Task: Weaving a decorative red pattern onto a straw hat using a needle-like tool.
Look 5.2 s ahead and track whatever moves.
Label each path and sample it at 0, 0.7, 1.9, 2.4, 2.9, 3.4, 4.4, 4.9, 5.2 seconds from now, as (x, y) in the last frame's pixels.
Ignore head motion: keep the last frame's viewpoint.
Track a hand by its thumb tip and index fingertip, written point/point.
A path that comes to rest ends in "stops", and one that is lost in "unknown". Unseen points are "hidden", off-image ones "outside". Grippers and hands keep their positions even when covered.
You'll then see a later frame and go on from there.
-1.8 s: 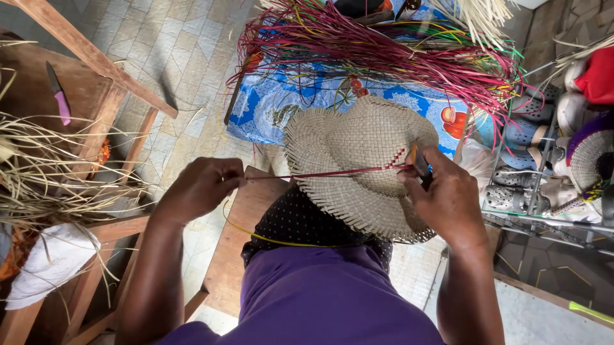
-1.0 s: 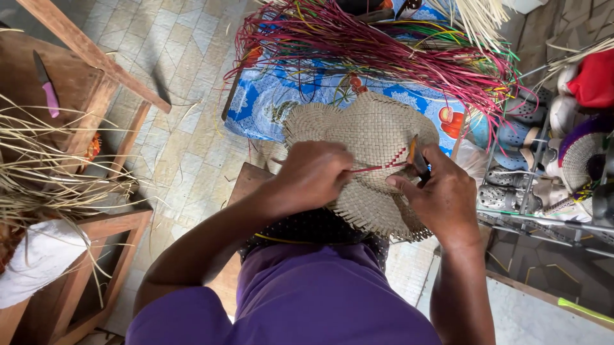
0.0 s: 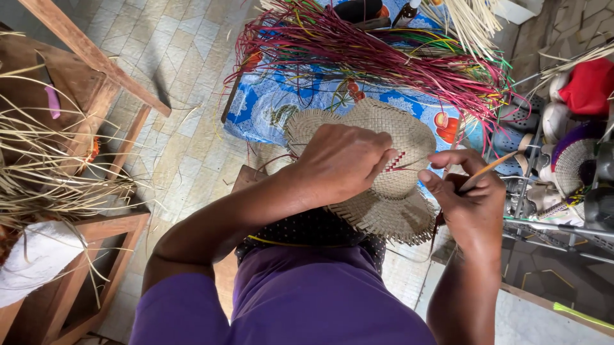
red straw strip: (384, 171) (377, 171) (377, 171) (381, 173) (337, 176) (377, 174) (354, 178) (378, 176) (339, 178)
pointed weaving tool with dark handle: (480, 173) (463, 170) (445, 171) (406, 171) (407, 173) (527, 160) (419, 163) (427, 163) (430, 162)
left hand: (391, 151)/(374, 158) (360, 161)/(363, 166) (367, 171)/(361, 169) (362, 171)/(369, 169) (295, 177)/(292, 183) (377, 180)/(361, 175) (334, 168)/(323, 169) (369, 172)/(368, 179) (295, 182)/(298, 187)
right hand: (423, 173)/(434, 165) (420, 172)/(423, 166) (410, 175)/(413, 168) (380, 179)/(406, 167) (379, 182)/(410, 170) (506, 172)/(512, 152) (389, 176)/(421, 171) (405, 170)/(408, 173) (409, 170)/(416, 176)

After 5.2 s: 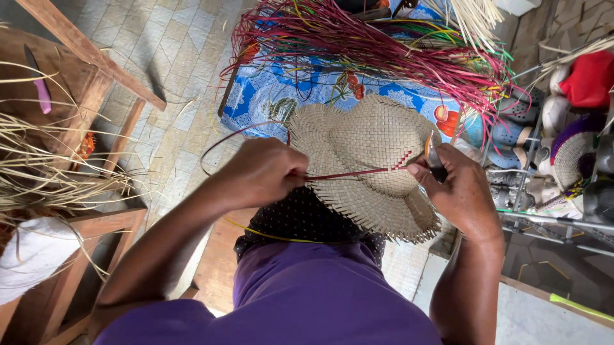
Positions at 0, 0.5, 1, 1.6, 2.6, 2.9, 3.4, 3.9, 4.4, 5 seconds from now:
red straw strip: (341, 174) (379, 169) (363, 170) (379, 167) (374, 169) (340, 174) (381, 169) (353, 171) (379, 171) (379, 170)
left hand: (296, 179)/(298, 184) (370, 169)/(362, 178) (339, 165)/(326, 163) (372, 167)/(364, 171) (364, 169)/(358, 178) (286, 179)/(286, 186) (380, 167)/(366, 175) (326, 172)/(316, 171) (377, 170)/(365, 175) (377, 166)/(359, 177)
right hand: (412, 165)/(418, 172) (415, 167)/(416, 169) (393, 169)/(420, 171) (407, 167)/(409, 168) (406, 168)/(408, 168) (408, 168)/(412, 170) (412, 168)/(416, 171) (402, 170)/(415, 170) (410, 167)/(413, 170) (414, 166)/(413, 171)

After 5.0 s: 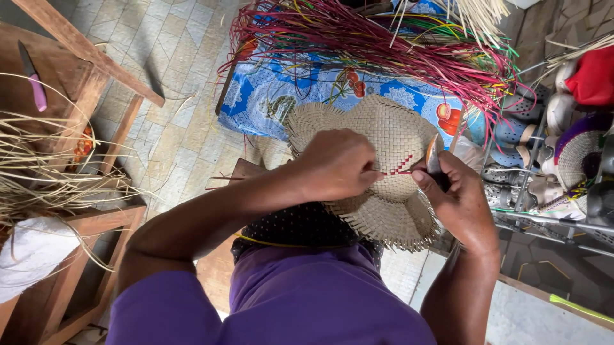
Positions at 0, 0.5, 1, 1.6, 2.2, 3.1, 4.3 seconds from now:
red straw strip: (379, 173) (369, 171) (399, 173) (375, 175) (372, 176) (371, 176) (381, 176)
pointed weaving tool with dark handle: (433, 158) (436, 158) (442, 154) (437, 158) (456, 163) (464, 181) (399, 191)
left hand: (377, 170)/(358, 181) (354, 168)/(344, 178) (388, 168)/(374, 179) (360, 173)/(354, 178) (363, 176)/(355, 182) (362, 183)/(352, 185) (374, 180)/(374, 182)
right hand: (416, 169)/(415, 174) (418, 170)/(417, 174) (419, 163)/(419, 171) (420, 167)/(416, 174) (461, 169)/(435, 178) (464, 193)/(450, 193) (412, 213)/(401, 180)

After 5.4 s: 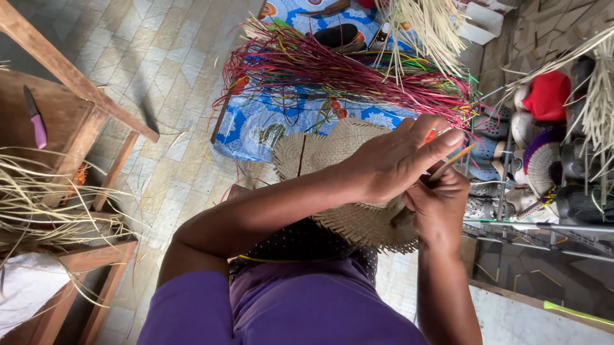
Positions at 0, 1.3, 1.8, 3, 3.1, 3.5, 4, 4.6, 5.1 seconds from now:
red straw strip: (302, 156) (371, 215) (361, 209) (386, 218) (386, 217) (386, 219) (386, 218) (385, 221) (384, 223)
pointed weaving tool with dark handle: (446, 167) (475, 222) (445, 212) (460, 185) (457, 184) (460, 184) (453, 176) (451, 177) (442, 179)
left hand: (453, 136)/(451, 128) (408, 176)/(384, 183) (422, 167)/(398, 172) (354, 186)/(359, 187) (356, 186)/(364, 183) (357, 186)/(362, 181) (357, 188)/(359, 183) (355, 189)/(358, 185) (354, 186)/(353, 186)
right hand: (401, 168)/(418, 191) (474, 184)/(469, 163) (429, 181)/(434, 151) (423, 184)/(435, 198) (422, 183)/(435, 199) (423, 182)/(433, 192) (418, 178)/(432, 190) (415, 181)/(429, 193) (410, 186)/(425, 197)

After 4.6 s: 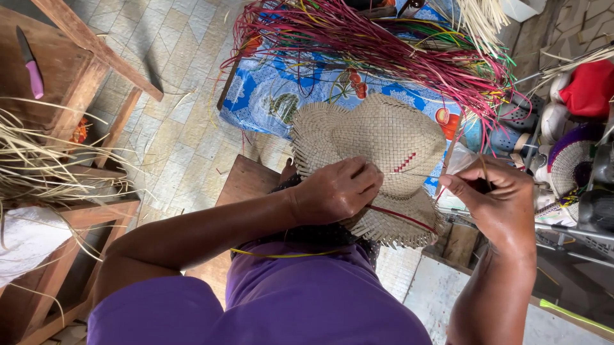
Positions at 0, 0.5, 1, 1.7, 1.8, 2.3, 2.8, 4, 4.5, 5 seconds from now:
red straw strip: (403, 218) (402, 219) (396, 215) (392, 211) (390, 209) (366, 188) (369, 172) (385, 174) (350, 174) (377, 175)
pointed weaving tool with dark handle: (485, 178) (474, 178) (469, 179) (419, 167) (414, 166) (420, 163) stops
left hand: (376, 181)/(380, 176) (375, 178)/(374, 178) (378, 175)/(363, 177) (367, 176)/(363, 179) (369, 175)/(363, 180) (328, 172)/(329, 177) (354, 170)/(348, 174) (370, 173)/(366, 173) (302, 174)/(309, 177) (369, 171)/(369, 171)
right hand: (443, 178)/(457, 192) (436, 182)/(452, 196) (435, 177)/(446, 187) (411, 176)/(409, 174) (413, 176)/(410, 171) (400, 177)/(416, 168) (399, 183)/(414, 171) stops

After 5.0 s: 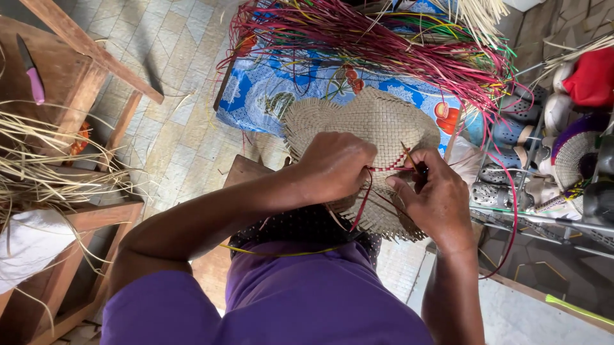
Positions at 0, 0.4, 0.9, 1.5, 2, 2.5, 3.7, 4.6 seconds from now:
red straw strip: (369, 172) (336, 171) (372, 172) (324, 169) (371, 175) (313, 169) (352, 172) (328, 172)
pointed weaving tool with dark handle: (413, 163) (418, 164) (417, 165) (416, 165) (417, 165) (420, 164) (429, 161) (429, 160)
left hand: (362, 169)/(362, 169) (298, 170)/(302, 171) (364, 167)/(353, 170) (285, 161)/(288, 168) (367, 170)/(365, 172) (260, 162)/(264, 160) (344, 152)/(334, 157) (291, 156)/(294, 150)
right hand: (390, 179)/(407, 167) (395, 178)/(413, 168) (392, 181)/(412, 169) (393, 179)/(415, 168) (392, 181)/(416, 170) (395, 180)/(418, 169) stops

